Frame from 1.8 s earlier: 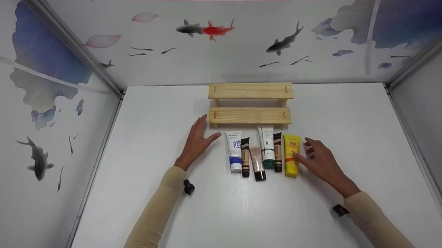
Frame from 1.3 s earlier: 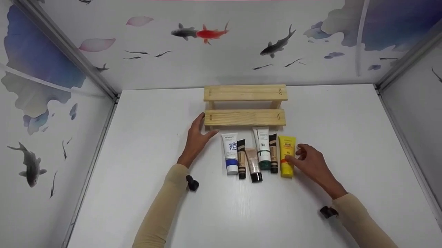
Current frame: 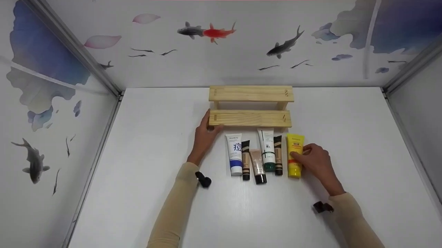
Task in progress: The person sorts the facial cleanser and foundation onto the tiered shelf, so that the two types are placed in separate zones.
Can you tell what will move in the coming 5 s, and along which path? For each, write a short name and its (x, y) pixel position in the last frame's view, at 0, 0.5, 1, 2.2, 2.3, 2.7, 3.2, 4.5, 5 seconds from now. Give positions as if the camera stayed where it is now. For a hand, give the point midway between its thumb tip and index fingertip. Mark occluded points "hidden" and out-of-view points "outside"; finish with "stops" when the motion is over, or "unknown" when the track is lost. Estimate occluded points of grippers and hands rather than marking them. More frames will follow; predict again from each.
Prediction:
yellow cleanser tube: (295, 156) (306, 129) (305, 103) (256, 75) (252, 75) (240, 74) (227, 76) stops
right hand: (299, 152) (309, 127) (308, 102) (258, 76) (255, 75) (242, 75) (230, 75) (252, 93) (269, 113)

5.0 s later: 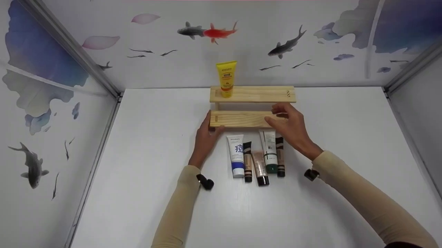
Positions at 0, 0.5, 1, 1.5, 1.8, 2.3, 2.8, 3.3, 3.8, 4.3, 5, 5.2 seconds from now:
slim black and beige foundation tube: (280, 157) (280, 157) (280, 157) (280, 157) (281, 156) (283, 155) (294, 144) (298, 125) (291, 113) (283, 102) (269, 88) (264, 87)
right hand: (271, 114) (281, 136) (284, 150) (283, 152) (283, 152) (286, 156) (298, 145) (301, 127) (293, 115) (285, 107) (272, 93) (266, 93)

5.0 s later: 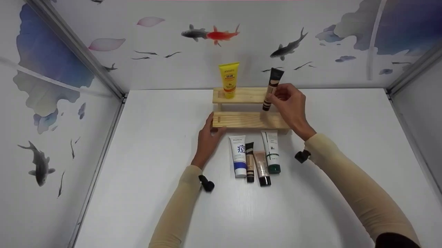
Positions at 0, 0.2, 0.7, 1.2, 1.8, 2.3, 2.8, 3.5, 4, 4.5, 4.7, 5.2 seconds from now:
slim black and beige foundation tube: (271, 89) (266, 88) (255, 94) (246, 101) (231, 110) stops
right hand: (274, 94) (268, 94) (257, 99) (248, 106) (233, 113) (233, 114) (251, 116) (283, 126) (281, 143) (279, 148) (278, 147) (274, 147)

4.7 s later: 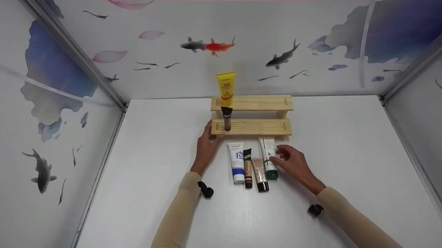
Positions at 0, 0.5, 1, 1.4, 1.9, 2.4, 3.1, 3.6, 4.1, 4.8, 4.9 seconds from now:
white tube with green cap: (269, 158) (269, 158) (268, 157) (269, 158) (274, 158) (275, 159) (277, 148) (276, 137) (273, 128) (267, 116) (266, 113)
right hand: (275, 153) (272, 153) (271, 153) (272, 153) (276, 153) (278, 155) (279, 144) (280, 134) (277, 126) (271, 115) (270, 113)

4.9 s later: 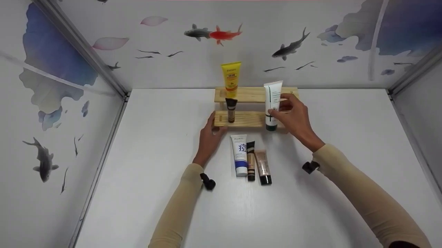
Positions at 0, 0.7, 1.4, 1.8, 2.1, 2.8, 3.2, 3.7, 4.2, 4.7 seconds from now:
white tube with green cap: (272, 106) (268, 91) (264, 78) (261, 75) (261, 74) (260, 77) stops
right hand: (276, 105) (271, 90) (266, 78) (264, 75) (264, 75) (262, 77) (261, 79) (261, 81) (265, 93) (264, 106)

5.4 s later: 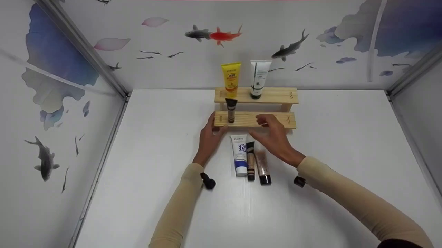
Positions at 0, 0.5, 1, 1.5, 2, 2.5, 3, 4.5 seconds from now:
right hand: (256, 125) (252, 135) (249, 144) (245, 147) (242, 146) stops

